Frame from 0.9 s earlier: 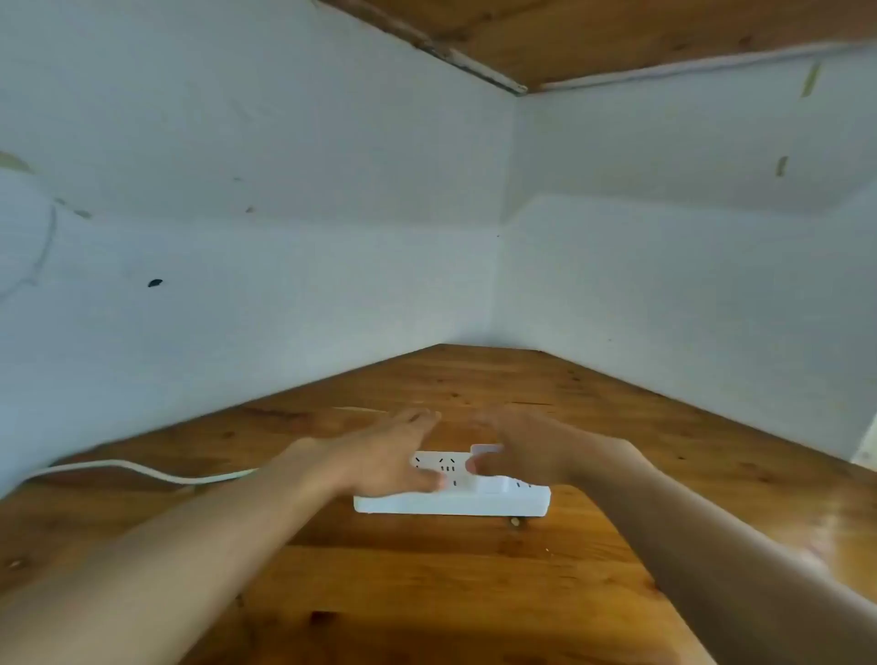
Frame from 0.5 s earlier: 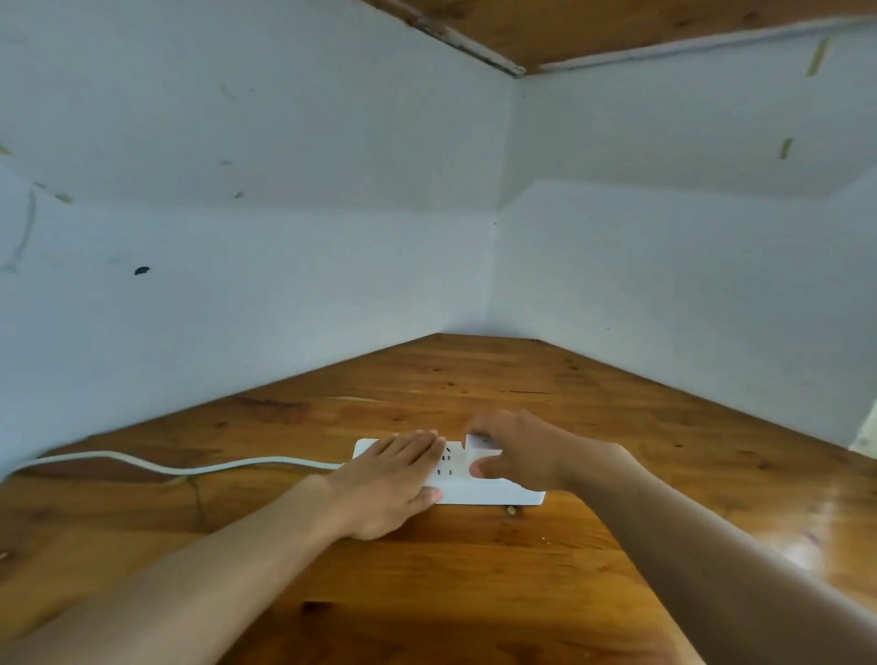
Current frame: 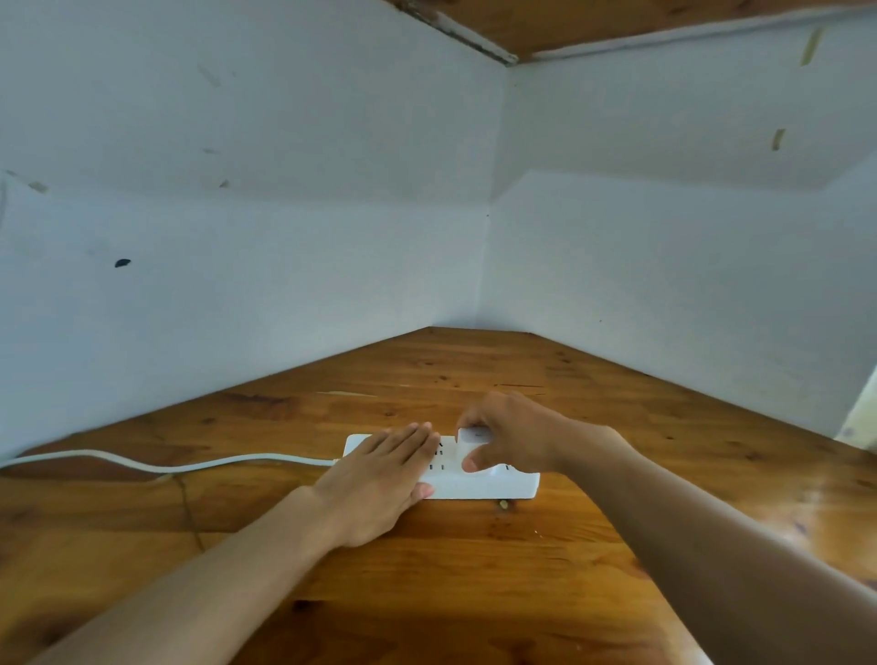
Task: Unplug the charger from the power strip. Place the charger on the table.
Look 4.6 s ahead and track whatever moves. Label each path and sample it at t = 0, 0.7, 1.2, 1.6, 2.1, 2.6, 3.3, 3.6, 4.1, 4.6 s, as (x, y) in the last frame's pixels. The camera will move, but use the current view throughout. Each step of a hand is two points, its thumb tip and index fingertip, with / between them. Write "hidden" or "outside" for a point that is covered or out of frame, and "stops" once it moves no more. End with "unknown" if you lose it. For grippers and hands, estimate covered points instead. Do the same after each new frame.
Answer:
white charger: (473, 447) (475, 449) (476, 448) (477, 449) (481, 417) (474, 418) (461, 419) (455, 474) (454, 536) (454, 538)
left hand: (435, 481)/(445, 427) (434, 480)/(446, 427) (436, 482)/(445, 425) (435, 482)/(446, 425) (433, 484)/(444, 427) (458, 469)/(438, 378) (471, 442)/(467, 397) (469, 502)/(463, 456) (465, 563)/(461, 516) (464, 558)/(460, 481)
right hand: (457, 460)/(455, 436) (459, 457)/(456, 436) (461, 456)/(457, 433) (462, 457)/(457, 431) (465, 430)/(471, 416) (460, 415)/(456, 392) (454, 428)/(443, 418) (453, 496)/(442, 466) (451, 560)/(446, 517) (453, 565)/(450, 488)

